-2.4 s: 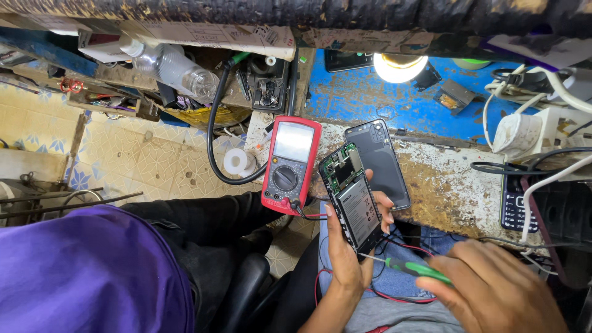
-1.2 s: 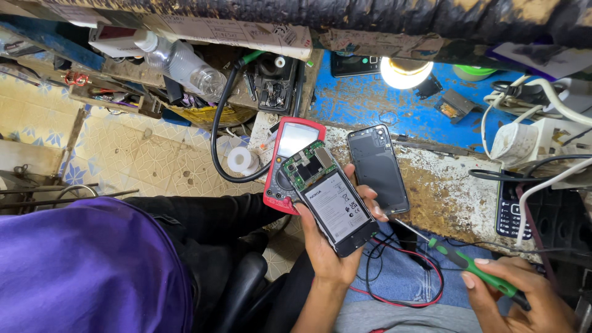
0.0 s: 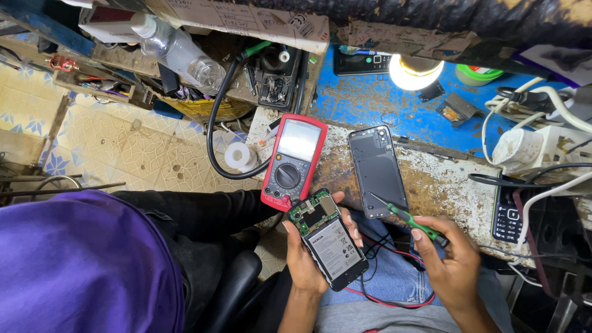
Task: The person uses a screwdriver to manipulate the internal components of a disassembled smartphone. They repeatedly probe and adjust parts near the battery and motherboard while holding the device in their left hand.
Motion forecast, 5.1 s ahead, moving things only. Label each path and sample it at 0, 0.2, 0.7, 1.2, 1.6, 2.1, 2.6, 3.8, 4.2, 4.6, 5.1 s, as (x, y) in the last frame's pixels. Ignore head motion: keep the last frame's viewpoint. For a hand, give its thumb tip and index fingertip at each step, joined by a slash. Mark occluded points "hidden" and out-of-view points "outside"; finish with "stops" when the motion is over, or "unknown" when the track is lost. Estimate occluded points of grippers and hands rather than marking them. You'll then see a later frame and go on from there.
opened Nokia smartphone: (327, 240) (330, 240) (355, 247) (350, 244) (349, 244) (349, 251) (351, 247) (401, 252) (398, 253) stops
green-handled screwdriver: (410, 220) (410, 221) (431, 235) (432, 225) (392, 187) stops
small black motherboard cover: (431, 92) (431, 92) (431, 92) (431, 92) (431, 92) (431, 92) hidden (413, 203) (405, 205) (412, 209) (416, 214)
left hand: (286, 227)/(343, 199) (292, 227)/(347, 200) (326, 222)/(374, 200) (324, 220)/(364, 197) (329, 219)/(364, 198) (330, 223)/(365, 204) (331, 221)/(367, 203) (361, 215)/(420, 219) (368, 217)/(409, 221) (377, 220)/(409, 231) (367, 222)/(404, 232)
right hand: (417, 237)/(417, 227) (417, 237)/(416, 227) (441, 257)/(444, 247) (443, 248)/(444, 238) (408, 220)/(396, 203) (406, 158)/(407, 135) (423, 105)/(426, 88) (424, 208)/(406, 197) (418, 211)/(406, 195) (420, 215)/(419, 194) (435, 232)/(430, 206)

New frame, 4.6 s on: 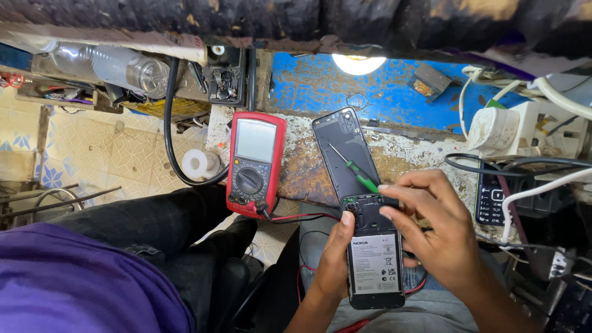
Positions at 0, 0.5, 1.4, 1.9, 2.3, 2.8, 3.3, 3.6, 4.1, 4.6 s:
opened Nokia smartphone: (374, 252) (375, 253) (378, 255) (381, 261) (389, 272) (390, 277) (389, 286) (387, 292) (384, 286) (388, 284)
small black motherboard cover: (374, 215) (383, 216) (431, 213) (443, 273) (450, 284) (446, 280) (454, 280) (453, 296) (440, 295) (438, 290)
left hand: (348, 219)/(384, 226) (339, 220)/(382, 224) (366, 225)/(411, 235) (379, 240)/(391, 238) (390, 252)/(406, 251) (400, 261)/(426, 269) (404, 272)/(423, 271) (398, 280)/(424, 269) (400, 284)/(401, 259) (408, 284)/(409, 265)
right hand: (387, 216)/(384, 194) (408, 230)/(400, 203) (460, 205)/(448, 197) (412, 232)/(405, 219) (408, 241)/(419, 255) (406, 240)/(400, 235) (405, 248)/(410, 254) (423, 258)/(421, 243) (397, 279)/(393, 256) (400, 276)/(402, 278)

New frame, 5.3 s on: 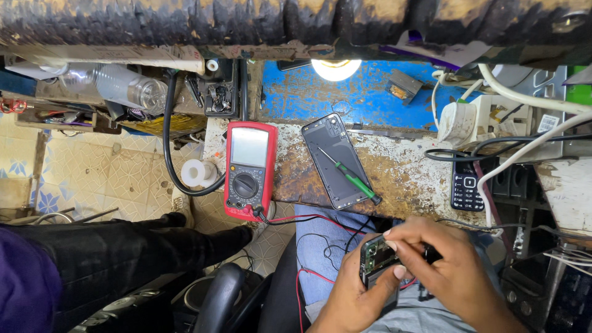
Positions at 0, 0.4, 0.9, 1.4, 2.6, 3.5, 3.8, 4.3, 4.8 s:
opened Nokia smartphone: (379, 270) (383, 273) (377, 286) (381, 283) (371, 273) (373, 272) (372, 272) (363, 273) (348, 279)
small black motherboard cover: (428, 273) (442, 279) (426, 280) (423, 278) (383, 238) (365, 237) (366, 236) (355, 239) (340, 243)
left hand: (403, 272)/(401, 250) (410, 278)/(408, 263) (398, 277)/(404, 291) (395, 271)/(410, 271) (325, 240)/(401, 245) (334, 237)/(379, 233) (358, 245)/(378, 236) (349, 252)/(378, 249) (346, 256)/(354, 255)
right hand: (396, 250)/(391, 245) (394, 253)/(388, 248) (392, 255)/(386, 251) (396, 236)/(392, 215) (397, 249)/(401, 231) (379, 240)/(376, 223) (381, 240)/(383, 210) (384, 238)/(362, 229) (364, 244)/(349, 239)

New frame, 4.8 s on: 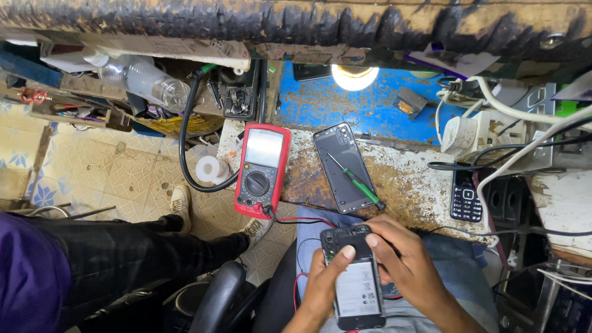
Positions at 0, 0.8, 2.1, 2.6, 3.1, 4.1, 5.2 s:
opened Nokia smartphone: (353, 277) (310, 225) (307, 233) stops
green-handled screwdriver: (356, 180) (365, 185) (353, 227) (351, 226) stops
small black motherboard cover: (347, 242) (298, 194) (296, 200) stops
left hand: (351, 255)/(358, 257) (301, 203)/(323, 189) (297, 209)/(323, 192) stops
right hand: (372, 241)/(356, 238) (366, 197)/(375, 195) (364, 244)/(364, 232) (363, 243)/(361, 232) (363, 241)/(358, 234) (367, 241)/(360, 234) (374, 246)/(360, 237)

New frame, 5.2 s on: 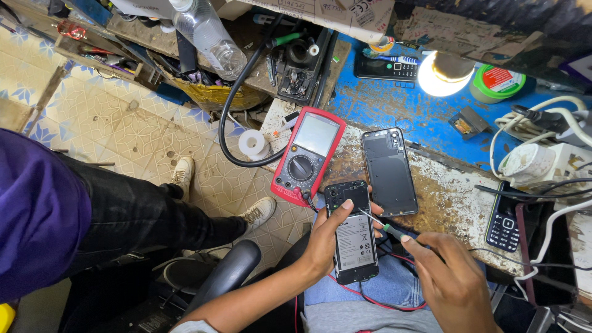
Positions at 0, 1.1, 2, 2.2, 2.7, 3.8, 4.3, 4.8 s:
opened Nokia smartphone: (352, 232) (353, 246) (359, 261) (359, 265) (359, 262) (345, 238) stops
green-handled screwdriver: (396, 233) (390, 251) (399, 266) (408, 263) (400, 265) (435, 238) (428, 236) (429, 236)
small black motherboard cover: (347, 198) (354, 209) (361, 225) (362, 229) (361, 227) (339, 204) stops
left hand: (352, 207)/(372, 196) (355, 220)/(379, 211) (365, 237)/(384, 238) (367, 240)/(388, 251) (366, 237)/(387, 250) (343, 216)/(361, 203) (337, 211)/(364, 205) (330, 206)/(374, 218)
right hand: (418, 258)/(408, 245) (399, 281)/(387, 269) (403, 285)/(405, 276) (401, 277)/(434, 285) (410, 289)/(407, 277) (433, 250)/(436, 241) (426, 249)/(428, 239) (430, 250)/(430, 241)

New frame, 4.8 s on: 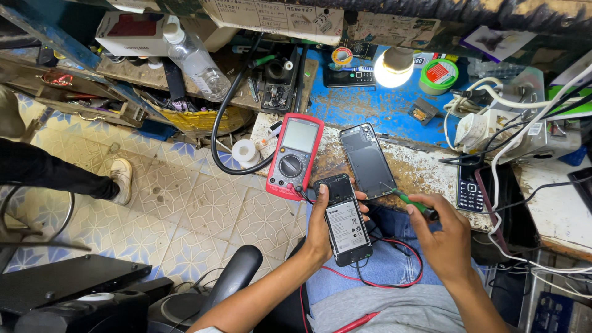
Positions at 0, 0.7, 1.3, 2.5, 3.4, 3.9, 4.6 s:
opened Nokia smartphone: (342, 219) (348, 224) (349, 224) (348, 223) (351, 225) stops
green-handled screwdriver: (410, 201) (407, 212) (407, 213) (406, 228) stops
small black motherboard cover: (334, 190) (345, 194) (345, 192) (344, 191) (349, 195) (350, 196) (354, 199)
left hand: (322, 192)/(362, 198) (338, 193)/(372, 191) (337, 193)/(374, 190) (327, 190)/(368, 184) (332, 194)/(375, 188) (332, 195)/(374, 188) (336, 199)/(375, 191)
right hand: (413, 212)/(412, 205) (418, 225)/(419, 218) (417, 224)/(416, 218) (415, 243)/(415, 237) (407, 246)/(408, 236) (409, 246)/(410, 235) (408, 246)/(405, 228)

